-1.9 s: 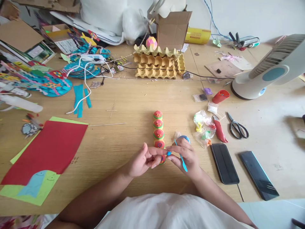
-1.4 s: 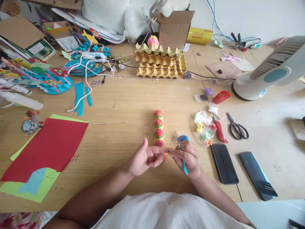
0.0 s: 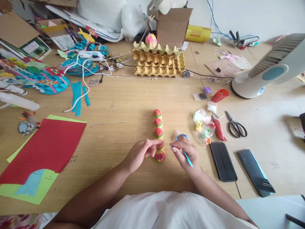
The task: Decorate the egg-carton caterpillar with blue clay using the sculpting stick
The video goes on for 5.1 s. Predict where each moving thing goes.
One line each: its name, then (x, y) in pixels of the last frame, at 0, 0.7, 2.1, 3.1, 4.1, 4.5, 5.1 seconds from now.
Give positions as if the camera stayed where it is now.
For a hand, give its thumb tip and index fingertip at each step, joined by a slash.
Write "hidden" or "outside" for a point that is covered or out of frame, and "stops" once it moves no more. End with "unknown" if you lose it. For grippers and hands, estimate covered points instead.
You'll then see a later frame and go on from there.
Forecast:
blue sculpting stick: (187, 158) (185, 153) (178, 158) (176, 161) (183, 157) (177, 161) (179, 152)
small piece of blue clay: hidden hidden hidden (163, 154) (169, 149) (165, 154) (163, 148)
left hand: (148, 138)/(163, 142) (158, 145)/(162, 142) (162, 153)/(164, 151) (160, 152)/(165, 148) (157, 152)/(162, 145) (161, 153)/(164, 153) (157, 148)/(161, 148)
right hand: (172, 147)/(169, 147) (167, 143)/(168, 155) (163, 151)/(164, 157) (162, 157)/(157, 156) (171, 148)/(164, 156) (166, 157)/(157, 158) (164, 151)/(161, 148)

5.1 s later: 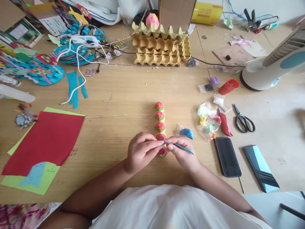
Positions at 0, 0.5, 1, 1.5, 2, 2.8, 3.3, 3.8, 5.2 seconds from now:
small piece of blue clay: (165, 143) (167, 145) (164, 146) (166, 147) (163, 149) (164, 148) (162, 149) (165, 147) (165, 146)
left hand: (159, 143)/(163, 143) (161, 145)/(164, 145) (163, 148)/(164, 143) (162, 147)/(162, 147) (165, 152)/(166, 144) (163, 150)/(163, 148) (165, 151)/(166, 144) (164, 149)/(167, 147) (162, 146)/(164, 145)
right hand: (167, 147)/(164, 143) (170, 144)/(166, 144) (166, 147)/(165, 147) (168, 145)/(164, 153) (165, 148)/(165, 151) (168, 147)/(163, 154) (165, 148)/(165, 154) (165, 150)/(163, 153) (165, 148)/(165, 150)

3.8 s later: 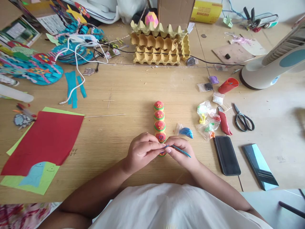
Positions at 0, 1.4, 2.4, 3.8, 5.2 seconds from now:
right hand: (164, 149)/(162, 152) (164, 147)/(164, 149) (169, 144)/(164, 148) stops

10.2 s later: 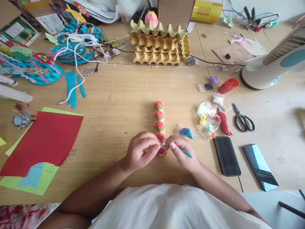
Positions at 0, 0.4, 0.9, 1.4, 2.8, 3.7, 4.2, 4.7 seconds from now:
left hand: (159, 144)/(161, 148) (159, 144)/(162, 145) (161, 147)/(165, 145) (162, 149)/(163, 147) (161, 147)/(162, 148) (161, 148)/(162, 139) (159, 145)/(161, 145) (163, 147)/(164, 144)
right hand: (169, 144)/(166, 152) (166, 147)/(163, 146) (166, 148)/(165, 150) (165, 149)/(164, 153) (165, 149)/(164, 152) (164, 148)/(162, 148) (164, 148)/(162, 144) (165, 146)/(163, 146)

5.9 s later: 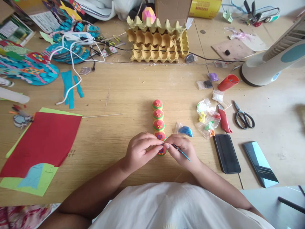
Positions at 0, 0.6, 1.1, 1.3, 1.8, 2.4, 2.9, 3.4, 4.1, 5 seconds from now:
blue sculpting stick: (181, 152) (180, 150) (180, 152) (179, 152) (190, 140) (177, 153) (179, 153) stops
left hand: (161, 145)/(163, 145) (160, 143)/(162, 142) (160, 144)/(163, 143) (160, 143)/(163, 143) (159, 140)/(159, 141) (161, 149)/(160, 149) (163, 152)/(167, 148) (162, 151)/(161, 152) (164, 153)/(164, 148) (161, 148)/(162, 148)
right hand: (164, 145)/(163, 151) (164, 145)/(160, 147) (164, 145)/(161, 149) (165, 144)/(160, 146) (176, 135)/(172, 141) (161, 155)/(160, 151) (165, 152)/(165, 154) (161, 159)/(163, 152) (164, 153)/(164, 152) (163, 149)/(164, 150)

